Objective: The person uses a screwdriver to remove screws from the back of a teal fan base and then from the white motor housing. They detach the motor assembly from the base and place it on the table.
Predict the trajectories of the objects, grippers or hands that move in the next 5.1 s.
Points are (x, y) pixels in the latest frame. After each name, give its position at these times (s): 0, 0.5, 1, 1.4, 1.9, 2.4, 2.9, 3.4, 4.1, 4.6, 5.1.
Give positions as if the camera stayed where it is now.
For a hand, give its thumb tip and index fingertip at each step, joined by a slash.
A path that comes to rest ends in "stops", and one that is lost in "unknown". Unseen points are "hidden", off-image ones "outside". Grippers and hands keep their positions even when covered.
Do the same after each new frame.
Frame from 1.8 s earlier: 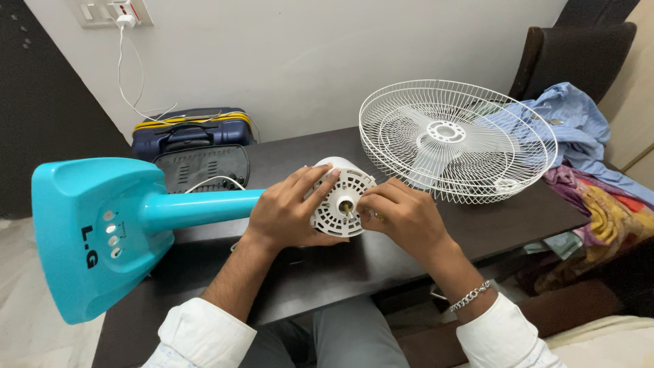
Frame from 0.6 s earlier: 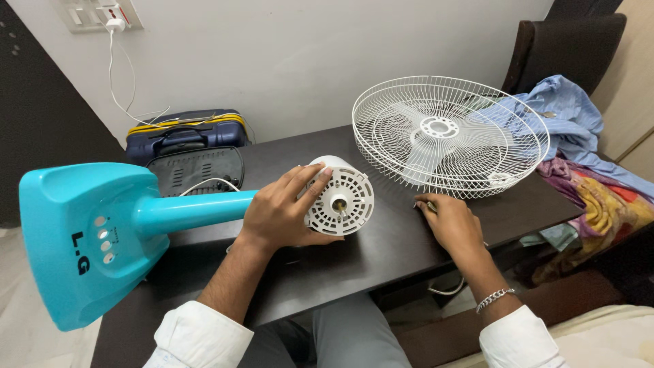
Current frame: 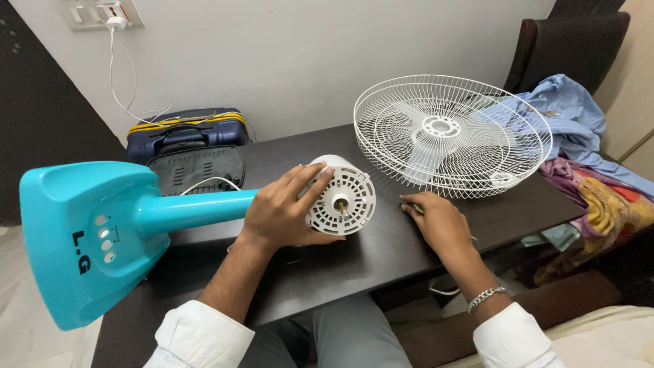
yellow-handled screwdriver: (420, 211) (411, 200) (450, 203) (411, 227) (370, 243) (370, 246) (362, 248) (352, 231) (349, 235) stops
right hand: (403, 208)/(403, 198) (402, 196)/(403, 187) (456, 176)/(447, 173) (405, 227)/(413, 218) (361, 242)/(376, 242) (360, 249)/(373, 246) (348, 248)/(355, 236) (337, 253)/(344, 231) (340, 269)/(345, 240) (340, 259)/(332, 253) (337, 268)/(328, 263)

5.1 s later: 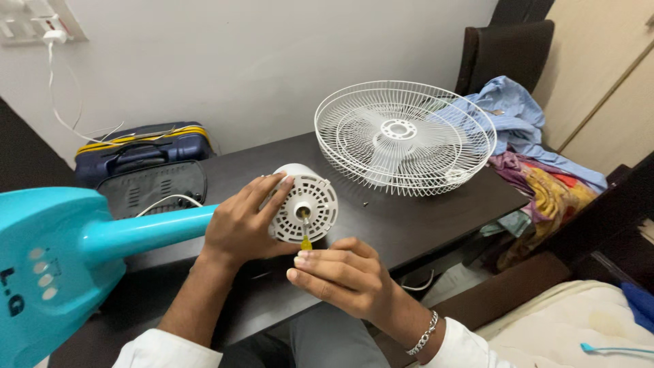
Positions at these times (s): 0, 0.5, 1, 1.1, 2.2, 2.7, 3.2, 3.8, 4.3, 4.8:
yellow-handled screwdriver: (307, 244) (311, 247) (309, 233) (314, 243) hidden (318, 233) hidden hidden (307, 235) (309, 243)
right hand: (301, 278)/(291, 273) (304, 275)/(296, 268) (295, 266)/(300, 251) (297, 265)/(297, 255) (303, 248)/(297, 234) (295, 244)/(287, 229) (289, 263)/(288, 241) (307, 252)/(288, 240) (293, 267)/(292, 242) (284, 270)/(280, 253)

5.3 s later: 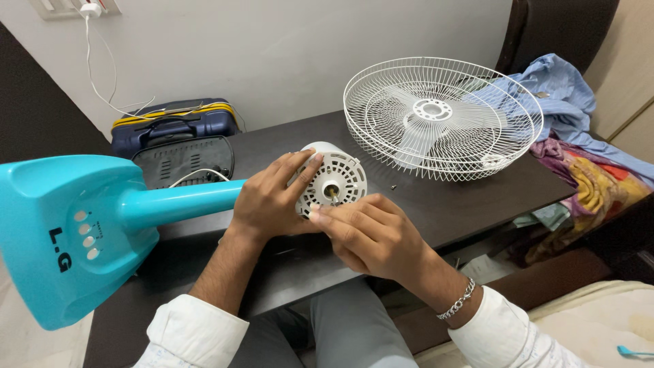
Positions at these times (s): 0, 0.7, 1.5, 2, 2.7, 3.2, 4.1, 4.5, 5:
yellow-handled screwdriver: hidden hidden (348, 210) hidden hidden hidden hidden (341, 223) (394, 224)
right hand: (328, 229)/(316, 216) (323, 230)/(322, 197) (323, 236)/(325, 210) (326, 225)/(323, 212) (332, 221)/(324, 209) (320, 234)/(319, 222) (329, 224)/(318, 209) (323, 232)/(315, 224) (367, 208)/(373, 202)

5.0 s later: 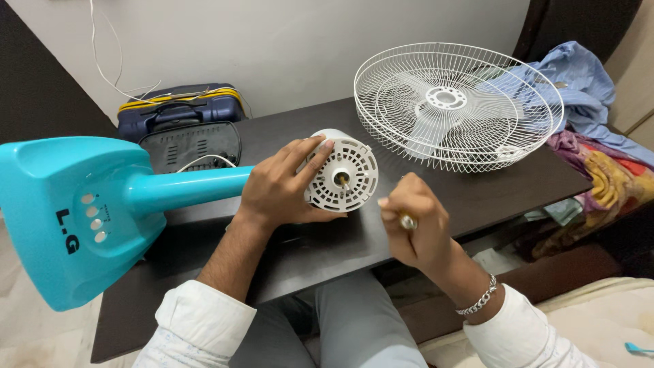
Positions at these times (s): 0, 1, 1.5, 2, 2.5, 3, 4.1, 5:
yellow-handled screwdriver: (407, 221) (363, 202) (362, 195) (380, 194) (383, 191) (379, 173) (429, 164) (384, 198)
left hand: (347, 209)/(329, 142) (345, 204)/(332, 143) (347, 205)/(331, 143) (349, 210)/(331, 143) (345, 215)/(332, 136) (340, 202)/(328, 124) (343, 196)/(327, 134) (344, 198)/(335, 135)
right hand: (379, 203)/(386, 197) (343, 202)/(353, 191) (347, 196)/(357, 186) (343, 224)/(371, 149) (347, 214)/(369, 139) (344, 191)/(364, 127) (413, 146)/(407, 143) (370, 188)/(380, 188)

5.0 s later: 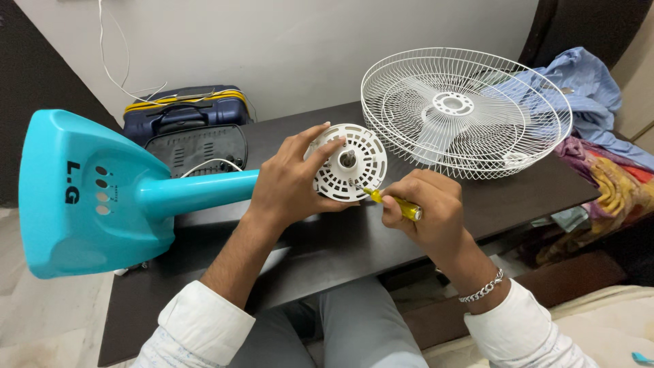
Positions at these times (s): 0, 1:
yellow-handled screwdriver: (393, 203) (373, 224)
left hand: (350, 202)/(343, 138) (348, 212)/(345, 154)
right hand: (379, 193)/(389, 194) (371, 243)/(383, 227)

